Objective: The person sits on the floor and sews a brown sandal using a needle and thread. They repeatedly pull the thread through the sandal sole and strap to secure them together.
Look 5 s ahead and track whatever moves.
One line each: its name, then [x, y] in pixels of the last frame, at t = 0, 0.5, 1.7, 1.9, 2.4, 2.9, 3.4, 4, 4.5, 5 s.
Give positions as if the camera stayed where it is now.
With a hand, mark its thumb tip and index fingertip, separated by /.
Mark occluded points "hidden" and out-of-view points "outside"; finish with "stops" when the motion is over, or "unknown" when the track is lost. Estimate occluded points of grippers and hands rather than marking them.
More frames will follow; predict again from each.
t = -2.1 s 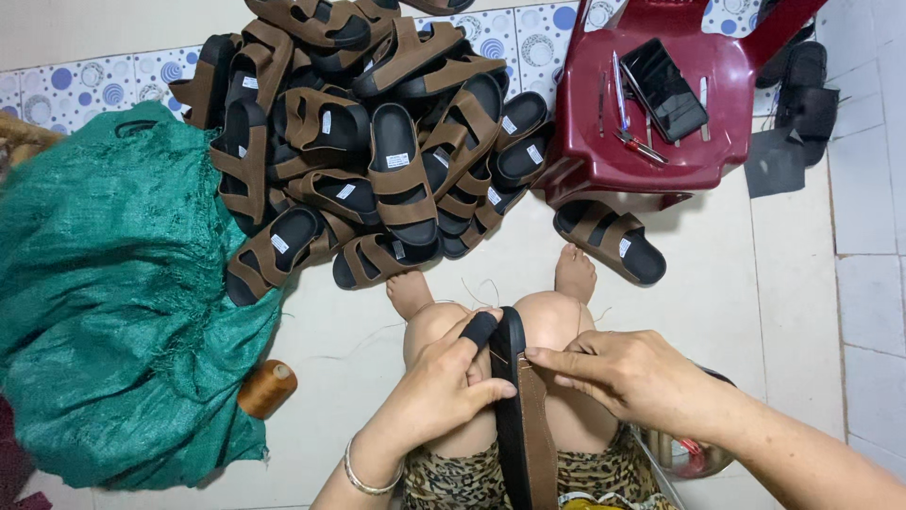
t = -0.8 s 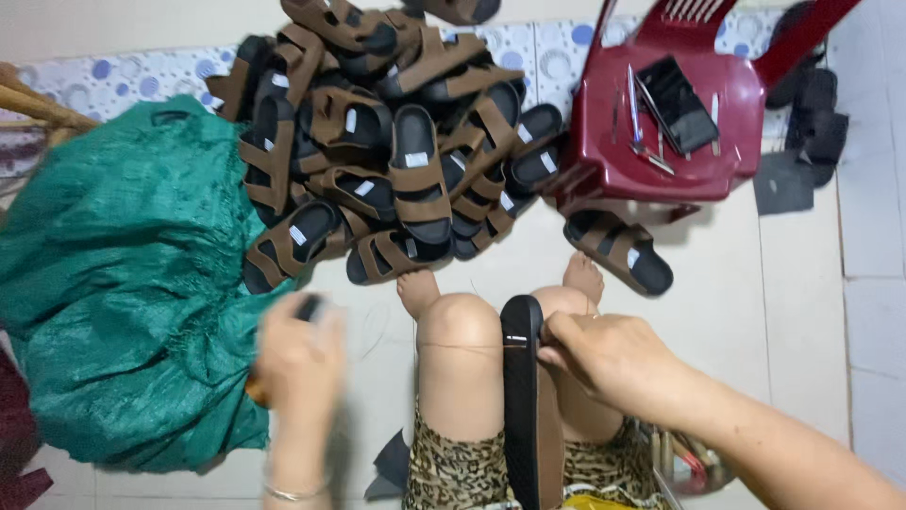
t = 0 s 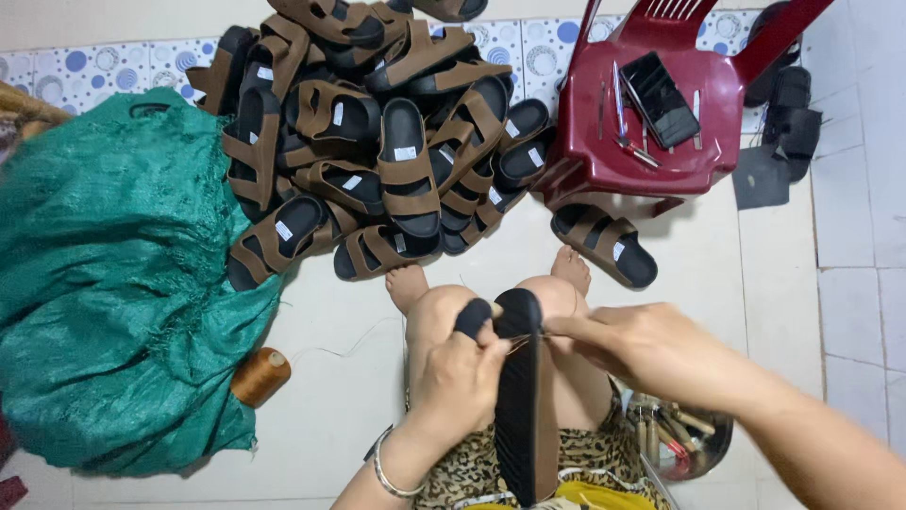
wooden-handled sewing awl: [549, 336] [624, 344] [639, 297] [585, 361] [579, 309] [583, 314] [572, 314] hidden hidden [540, 318]
strand of brown thread: [518, 341] [478, 325] [550, 327] [486, 279] [477, 283] [462, 316] [500, 320] [383, 304] [376, 305] [504, 330]
left hand: [501, 345]/[497, 318] [429, 324]/[412, 287] [488, 375]/[520, 360] [467, 254]/[466, 295] [402, 228]/[417, 227] [418, 310]/[411, 281] [525, 363]/[512, 287] [528, 363]/[510, 286] [521, 357]/[495, 306] [485, 331]/[488, 325]
right hand: [588, 351]/[561, 327] [595, 349]/[604, 373] [612, 294]/[607, 267] [550, 360]/[556, 362] [559, 295]/[550, 325] [569, 342]/[538, 311] [587, 338]/[533, 315] [567, 317]/[542, 306] [529, 324]/[520, 297] [536, 337]/[530, 296]

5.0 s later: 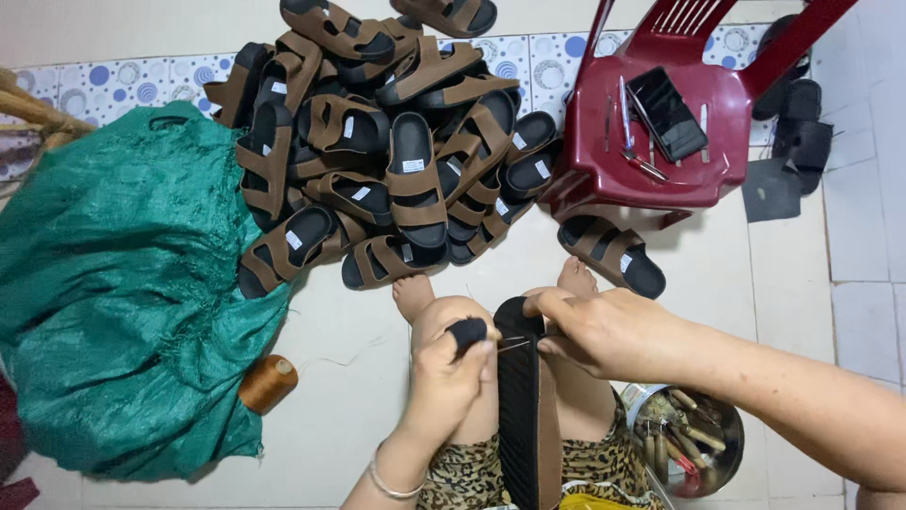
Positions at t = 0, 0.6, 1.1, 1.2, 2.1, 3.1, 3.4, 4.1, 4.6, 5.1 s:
wooden-handled sewing awl: [546, 331] [564, 338] [619, 321] [614, 325] hidden hidden hidden hidden hidden [545, 334]
strand of brown thread: [510, 343] [511, 348] [509, 344] [509, 345] [551, 329] [471, 304] [463, 316] [499, 330] [496, 331] [501, 349]
left hand: [491, 344]/[495, 337] [478, 347]/[473, 318] [528, 375]/[522, 389] [552, 380]/[562, 363] [501, 362]/[516, 366] [399, 239]/[411, 245] [399, 292]/[391, 274] [523, 372]/[519, 301] [523, 368]/[512, 291] [490, 363]/[472, 367]
right hand: [542, 350]/[536, 309] [569, 351]/[537, 306] [584, 342]/[572, 322] [569, 339]/[564, 343] [588, 298]/[580, 271] [578, 254]/[577, 278] [618, 322]/[594, 285] [573, 354]/[537, 337] [574, 352]/[540, 331] [541, 348]/[537, 321]

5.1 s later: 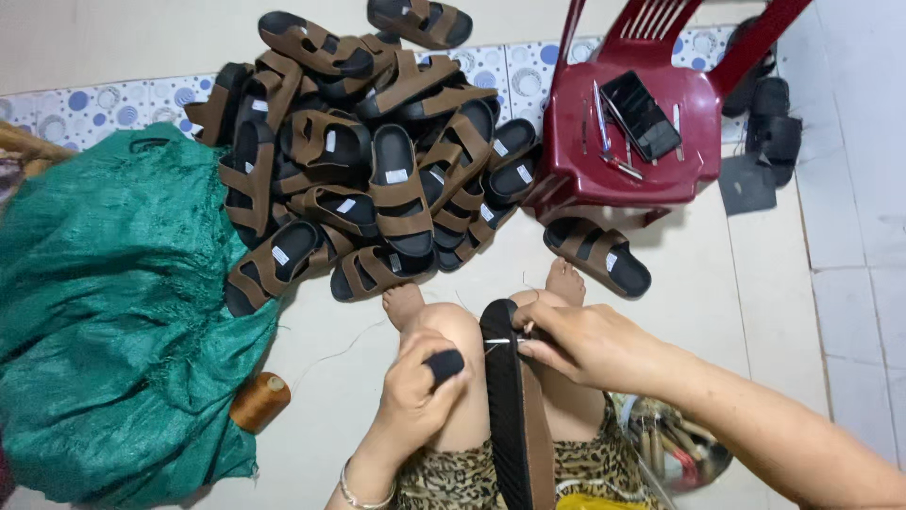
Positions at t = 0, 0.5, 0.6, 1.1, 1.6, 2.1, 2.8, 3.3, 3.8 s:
wooden-handled sewing awl: [528, 334] [531, 340] [576, 342] [607, 406] [581, 372] [535, 339] [561, 331] [563, 326] [570, 328]
strand of brown thread: [484, 351] [497, 349] [494, 346] [450, 339] [473, 344] [497, 339] [516, 333] [470, 285] [475, 284]
left hand: [473, 366]/[457, 371] [489, 365]/[490, 341] [471, 355]/[473, 337] [401, 341]/[384, 309] [445, 345]/[445, 324] [480, 355]/[486, 336] [471, 320]/[505, 325] [423, 196]/[443, 199] [405, 223]/[421, 244]
right hand: [524, 349]/[519, 322] [550, 355]/[532, 336] [592, 349]/[552, 326] [575, 419]/[583, 423] [543, 378]/[544, 377] [556, 330]/[532, 314] [530, 340]/[519, 316] [533, 324]/[524, 341] [545, 322]/[546, 344]

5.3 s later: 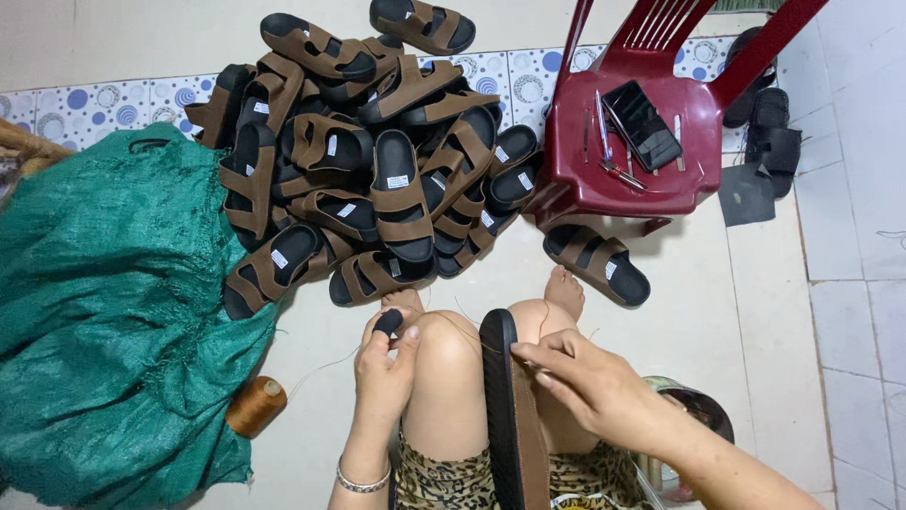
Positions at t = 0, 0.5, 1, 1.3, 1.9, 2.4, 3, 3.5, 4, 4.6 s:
wooden-handled sewing awl: [558, 361] [555, 358] [543, 355] [546, 356] [881, 249] [631, 339] [568, 349] [557, 344] [546, 346] [533, 349]
strand of brown thread: [456, 329] [476, 332] [478, 327] [473, 323] [458, 300] [475, 339] [464, 338] [490, 346] [383, 328] [495, 352]
left hand: [411, 330]/[407, 314] [455, 342]/[446, 324] [466, 346]/[453, 366] [477, 346]/[461, 364] [483, 352]/[465, 366] [411, 323]/[414, 326] [441, 348]/[428, 315] [510, 385]/[497, 315] [514, 382]/[495, 315] [476, 362]/[440, 381]
right hand: [545, 378]/[517, 347] [558, 370]/[530, 326] [547, 367]/[526, 345] [547, 365]/[531, 343] [889, 245]/[889, 221] [626, 321]/[608, 295] [562, 373]/[530, 351] [576, 364]/[525, 348] [557, 353]/[540, 348] [570, 359]/[540, 349]

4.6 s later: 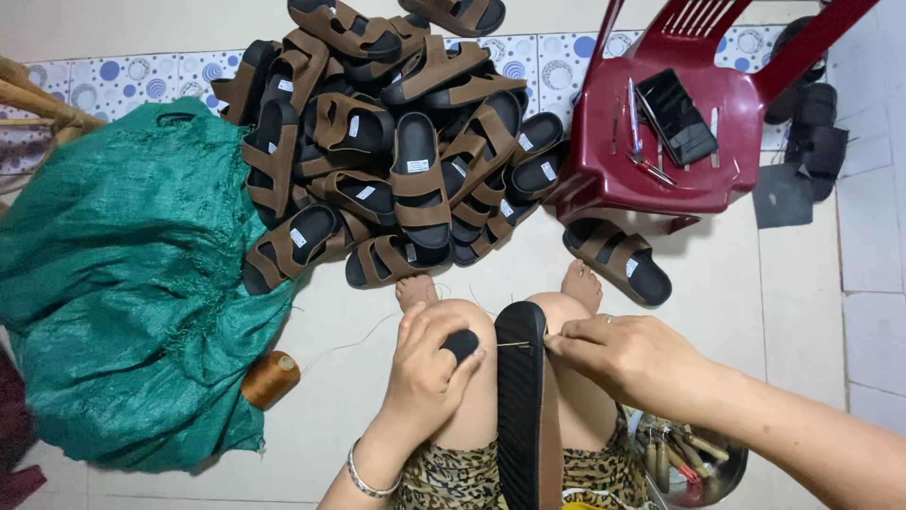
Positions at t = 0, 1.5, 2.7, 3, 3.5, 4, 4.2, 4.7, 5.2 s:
wooden-handled sewing awl: [546, 343] [539, 333] [549, 339] [550, 342] [614, 337] [599, 329] [580, 333] hidden hidden
strand of brown thread: [507, 344] [488, 300] [517, 352] [520, 343] [498, 344] [548, 338] [539, 335] stops
left hand: [487, 353]/[450, 370] [519, 372]/[504, 319] [514, 403]/[519, 388] [510, 351]/[511, 343] [469, 331]/[451, 350] [545, 340]/[518, 348] [537, 339]/[523, 341] [517, 321]/[512, 332] [505, 335]/[504, 323]
right hand: [584, 356]/[554, 344] [547, 354]/[548, 341] [549, 357]/[547, 336] [557, 357]/[544, 338] [582, 350]/[573, 340] [563, 335]/[557, 324] [545, 346]/[539, 328] [562, 329]/[552, 327] [548, 322]/[551, 317]

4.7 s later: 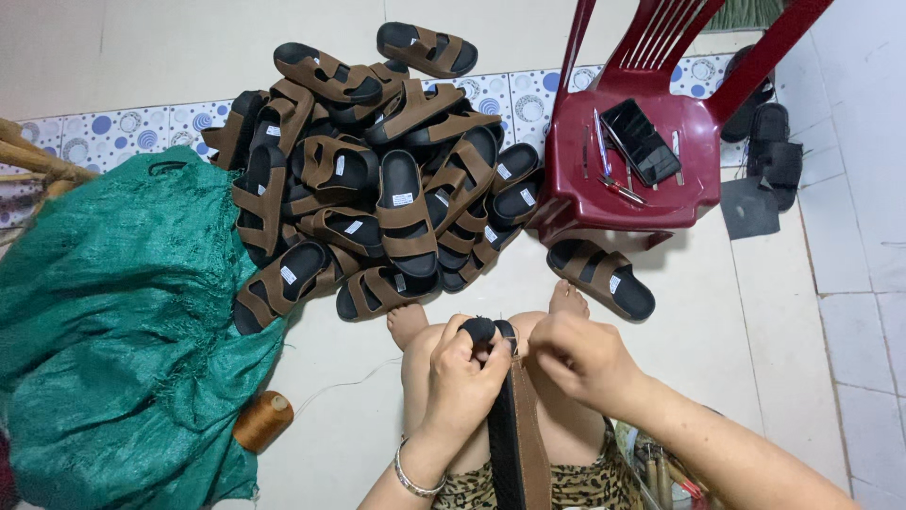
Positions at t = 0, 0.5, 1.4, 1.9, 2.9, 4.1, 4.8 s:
wooden-handled sewing awl: hidden hidden [572, 346] [572, 355] [590, 374] [599, 347] [613, 352]
strand of brown thread: [518, 348] [516, 350] [520, 351] [484, 355] [523, 362] [473, 319] [470, 315]
left hand: [499, 340]/[495, 351] [489, 354]/[488, 343] [467, 354]/[451, 365] [458, 344]/[446, 347] [486, 420]/[503, 421] [420, 279]/[421, 282] [352, 363]/[355, 363]
right hand: [543, 346]/[533, 344] [529, 340]/[532, 334] [539, 349]/[528, 329] [537, 353]/[527, 339] [552, 371]/[546, 374] [564, 332]/[561, 341] [623, 205]/[620, 193]

